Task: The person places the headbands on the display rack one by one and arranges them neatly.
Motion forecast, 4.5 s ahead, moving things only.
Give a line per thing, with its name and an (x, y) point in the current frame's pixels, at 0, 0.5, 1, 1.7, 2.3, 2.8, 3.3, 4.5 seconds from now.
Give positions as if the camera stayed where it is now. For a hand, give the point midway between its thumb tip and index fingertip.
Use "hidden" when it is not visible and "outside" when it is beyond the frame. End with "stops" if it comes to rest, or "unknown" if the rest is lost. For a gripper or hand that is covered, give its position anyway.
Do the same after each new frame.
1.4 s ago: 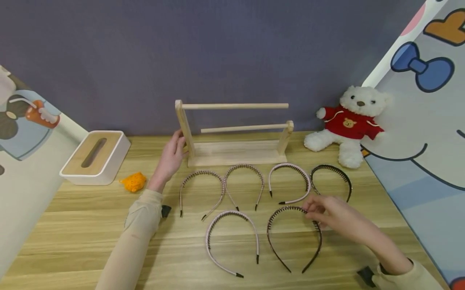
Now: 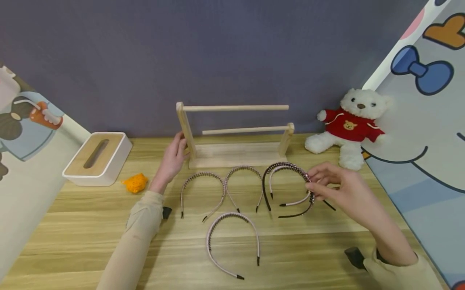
black headband with purple rhinestones: (292, 167) (295, 152) (302, 136) (309, 113) (300, 103) (287, 99) (270, 97) (222, 96)
right hand: (310, 183) (309, 172) (312, 158) (315, 136) (306, 125) (291, 119) (274, 117) (225, 115)

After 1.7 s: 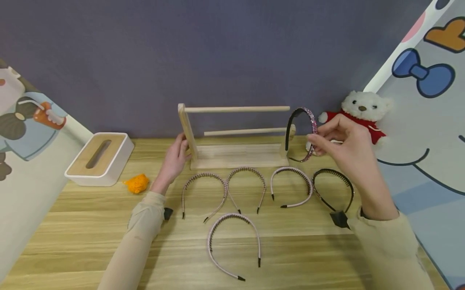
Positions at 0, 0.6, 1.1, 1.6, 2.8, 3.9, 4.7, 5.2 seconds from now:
black headband with purple rhinestones: (310, 114) (302, 105) (289, 100) (271, 99) (224, 97) (194, 107) (190, 111) (189, 114)
right hand: (316, 138) (308, 126) (293, 121) (275, 118) (227, 116) (194, 120) (190, 120) (194, 119)

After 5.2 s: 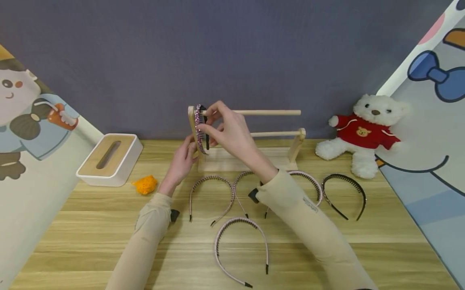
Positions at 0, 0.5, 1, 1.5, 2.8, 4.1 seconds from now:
right hand: (202, 121) (218, 140) (230, 176) (237, 206) (239, 223) (238, 223)

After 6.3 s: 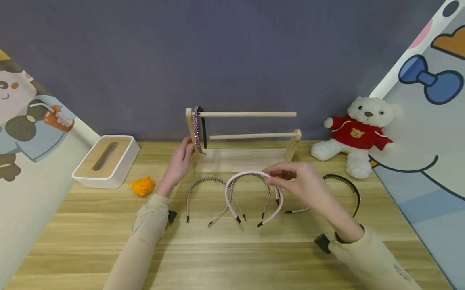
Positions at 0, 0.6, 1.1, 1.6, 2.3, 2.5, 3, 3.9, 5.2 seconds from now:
light pink headband: (256, 172) (272, 154) (286, 142) (295, 136) (313, 125) (315, 122) (317, 115) (303, 105) (250, 102)
right hand: (268, 179) (282, 168) (297, 160) (306, 153) (322, 143) (325, 139) (326, 133) (309, 120) (253, 117)

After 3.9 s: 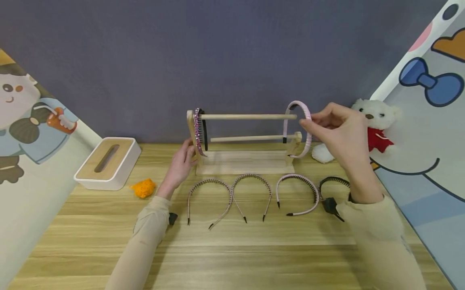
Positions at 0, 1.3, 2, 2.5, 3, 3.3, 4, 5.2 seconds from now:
light pink headband: (304, 107) (251, 104) (231, 105) (220, 113) (214, 114) (214, 114) (217, 115) (217, 118)
right hand: (310, 122) (254, 119) (233, 120) (221, 123) (214, 125) (214, 123) (222, 117) (301, 138)

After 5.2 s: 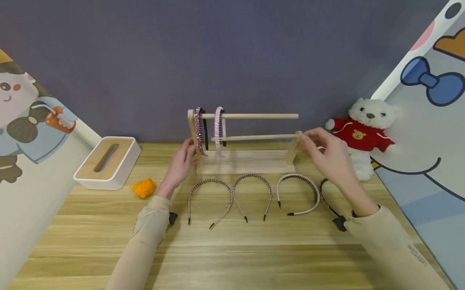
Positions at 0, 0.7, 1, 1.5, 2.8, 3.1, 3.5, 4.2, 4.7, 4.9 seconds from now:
black headband with silver rhinestones: (323, 182) (323, 182) (323, 182) (323, 182) (344, 175) (346, 171) (348, 167) (354, 153) (353, 139) (354, 135)
right hand: (303, 138) (333, 160) (345, 171) (353, 183) (359, 186) (363, 183) (365, 178) (368, 169) (367, 162) (365, 159)

